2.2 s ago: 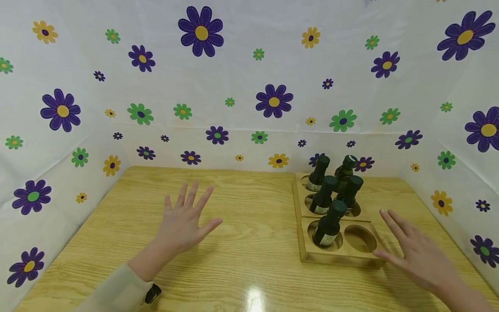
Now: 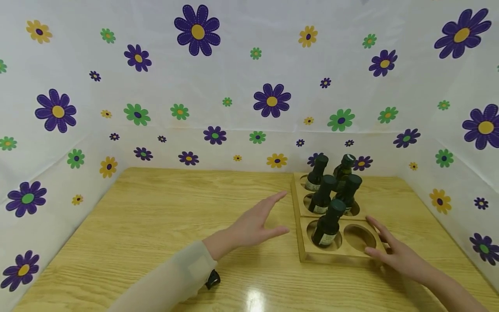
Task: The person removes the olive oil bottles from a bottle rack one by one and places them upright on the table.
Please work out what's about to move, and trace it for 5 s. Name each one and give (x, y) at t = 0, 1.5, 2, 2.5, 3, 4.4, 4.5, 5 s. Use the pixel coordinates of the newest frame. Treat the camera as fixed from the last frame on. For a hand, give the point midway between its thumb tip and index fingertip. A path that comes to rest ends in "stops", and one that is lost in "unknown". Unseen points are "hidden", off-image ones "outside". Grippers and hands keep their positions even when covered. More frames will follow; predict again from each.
small dark green olive oil bottle: (328, 224) (328, 224) (329, 224) (329, 224) (329, 224) (299, 201) (292, 199) (261, 193)
left hand: (288, 207) (328, 218) (328, 219) (328, 220) (327, 220) (298, 198) (292, 197) (262, 190)

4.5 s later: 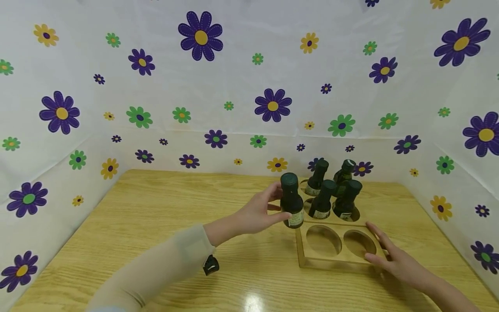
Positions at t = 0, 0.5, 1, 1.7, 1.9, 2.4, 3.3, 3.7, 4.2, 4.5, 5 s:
small dark green olive oil bottle: (292, 203) (261, 196) (235, 194) (213, 184) (211, 182) stops
left hand: (292, 201) (262, 194) (237, 193) (217, 183) (213, 181) (211, 179) (211, 182) (211, 181) (208, 180) (202, 180) (202, 183)

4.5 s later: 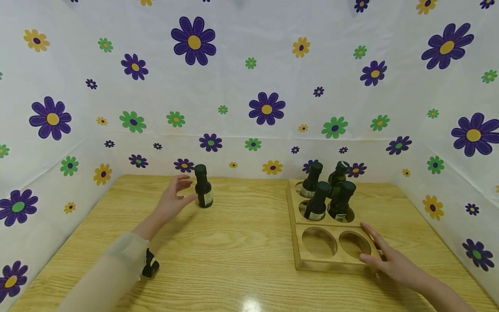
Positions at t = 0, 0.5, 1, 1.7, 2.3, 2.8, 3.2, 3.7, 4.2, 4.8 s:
left hand: (197, 184) (197, 187) (231, 191) (285, 192) (306, 193) (316, 199) (318, 200) (318, 201) (317, 201) (315, 195)

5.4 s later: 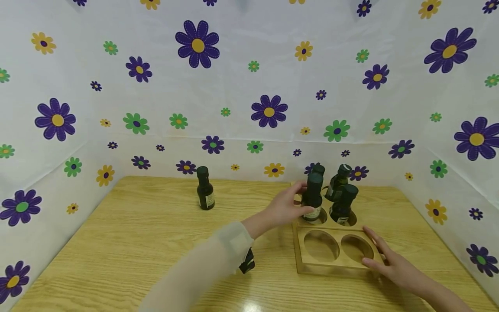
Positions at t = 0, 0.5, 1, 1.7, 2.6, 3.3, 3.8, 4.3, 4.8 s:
small dark green olive oil bottle: (312, 198) (297, 200) (274, 199) (251, 198) (235, 190) stops
left hand: (313, 196) (299, 198) (276, 197) (254, 195) (238, 187) (237, 185) (237, 185) (233, 191) (239, 196)

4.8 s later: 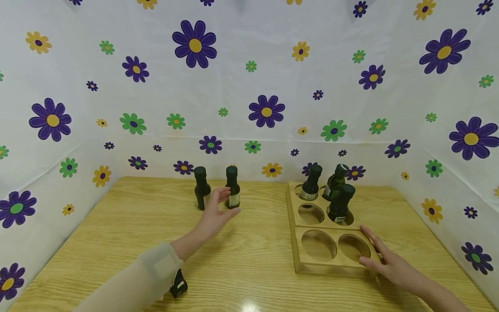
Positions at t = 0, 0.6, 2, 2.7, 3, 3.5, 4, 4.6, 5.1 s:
small dark green olive oil bottle: (339, 205) (339, 205) (339, 205) (340, 204) (340, 204) (340, 203) (340, 201) (338, 192) (324, 196)
left hand: (237, 196) (281, 199) (336, 202) (340, 203) (340, 203) (339, 203) (339, 198) (336, 188) (323, 194)

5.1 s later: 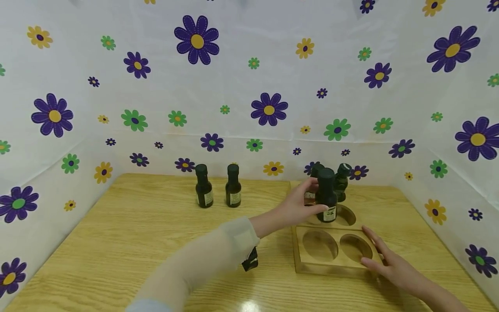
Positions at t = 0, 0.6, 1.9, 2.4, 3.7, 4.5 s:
small dark green olive oil bottle: (327, 197) (288, 196) (263, 190) stops
left hand: (325, 194) (289, 193) (265, 187) (263, 185) (263, 197) (291, 193)

